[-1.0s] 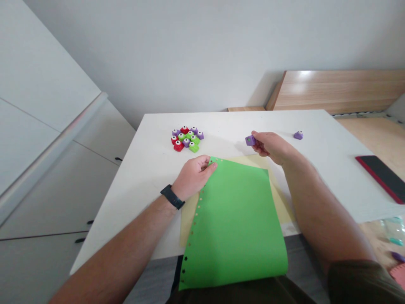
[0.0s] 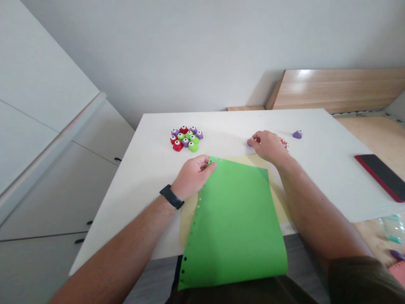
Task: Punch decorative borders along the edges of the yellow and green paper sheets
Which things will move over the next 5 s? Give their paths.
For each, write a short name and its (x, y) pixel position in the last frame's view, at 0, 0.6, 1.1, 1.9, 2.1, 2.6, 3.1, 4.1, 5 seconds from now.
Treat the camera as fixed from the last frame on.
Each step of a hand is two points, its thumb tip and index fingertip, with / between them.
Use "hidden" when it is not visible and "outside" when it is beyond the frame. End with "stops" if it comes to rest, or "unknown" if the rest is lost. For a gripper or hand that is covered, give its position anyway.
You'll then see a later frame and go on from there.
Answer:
right hand: (250, 140)/(253, 140) (252, 136)/(255, 137) (253, 134)/(257, 138) (252, 141)/(255, 140) (252, 142)/(255, 140) (255, 138)/(258, 136) (254, 133)/(257, 138) (245, 134)/(242, 140) (248, 131)/(245, 139)

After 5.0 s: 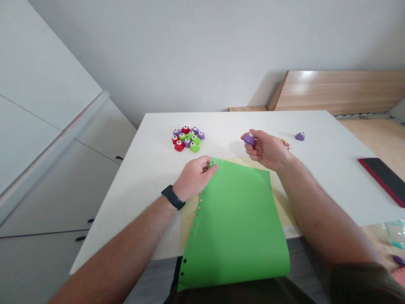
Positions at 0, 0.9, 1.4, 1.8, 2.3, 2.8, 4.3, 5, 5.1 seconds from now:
purple craft punch: (249, 139) (254, 140) (253, 137) (252, 138) (252, 138) (247, 140) (252, 140) (257, 136) (257, 136)

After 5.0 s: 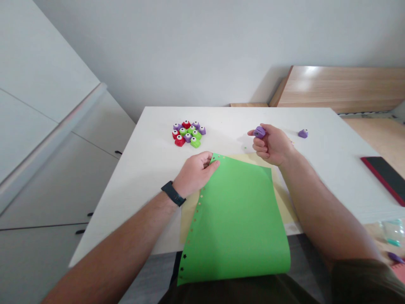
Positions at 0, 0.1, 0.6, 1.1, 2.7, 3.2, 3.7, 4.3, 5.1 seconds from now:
purple craft punch: (259, 133) (260, 132) (261, 132) (259, 132) (267, 135) (267, 138) (284, 125) (264, 130) (249, 134)
left hand: (220, 163)/(212, 169) (220, 163)/(212, 169) (220, 163)/(213, 169) (221, 163)/(211, 169) (221, 163)/(214, 169) (221, 163)/(214, 169) (220, 163)/(213, 169) (221, 162)/(214, 168) (222, 162)/(220, 164)
right hand: (259, 126)/(252, 132) (259, 127)/(252, 132) (259, 129)/(253, 133) (260, 121)/(258, 133) (269, 121)/(270, 130) (269, 122)/(269, 131) (276, 119)/(277, 126) (254, 129)/(257, 130) (247, 138)/(246, 132)

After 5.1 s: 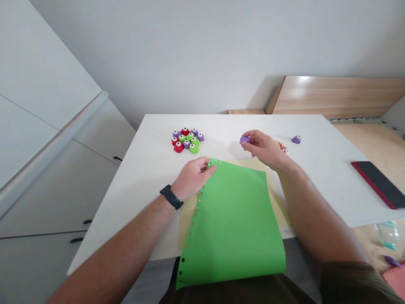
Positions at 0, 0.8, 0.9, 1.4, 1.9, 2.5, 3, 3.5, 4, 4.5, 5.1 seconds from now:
purple craft punch: (245, 140) (228, 160) (228, 161) (227, 162) (228, 164) (227, 163) (226, 163) (227, 163) (237, 150) (257, 140) (257, 146)
right hand: (243, 145)/(242, 139) (228, 168)/(223, 160) (228, 169)/(223, 162) (228, 170)/(222, 164) (227, 170)/(222, 165) (225, 169)/(222, 165) (224, 169)/(221, 165) (226, 170)/(222, 165) (235, 153)/(234, 149) (254, 143)/(254, 142) (257, 149)/(255, 144)

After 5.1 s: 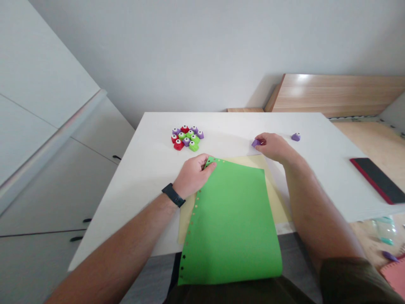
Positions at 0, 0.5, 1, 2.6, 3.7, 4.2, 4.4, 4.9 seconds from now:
purple craft punch: (256, 143) (259, 138) (276, 128) hidden (301, 142) stops
green craft punch: (194, 146) (194, 146) (194, 146) (194, 146) (193, 146) (196, 143) (208, 146) (229, 147)
right hand: (257, 147)/(254, 142) (256, 136)/(260, 139) (270, 131)/(270, 129) unknown

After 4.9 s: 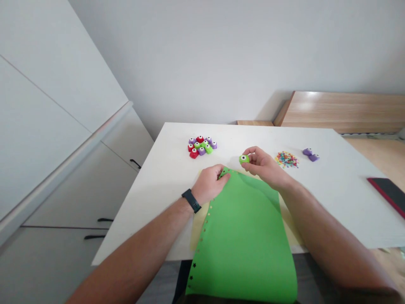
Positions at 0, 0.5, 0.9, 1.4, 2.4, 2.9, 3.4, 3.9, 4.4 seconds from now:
green paper sheet: (244, 237) (246, 235) (246, 235) (248, 234) stops

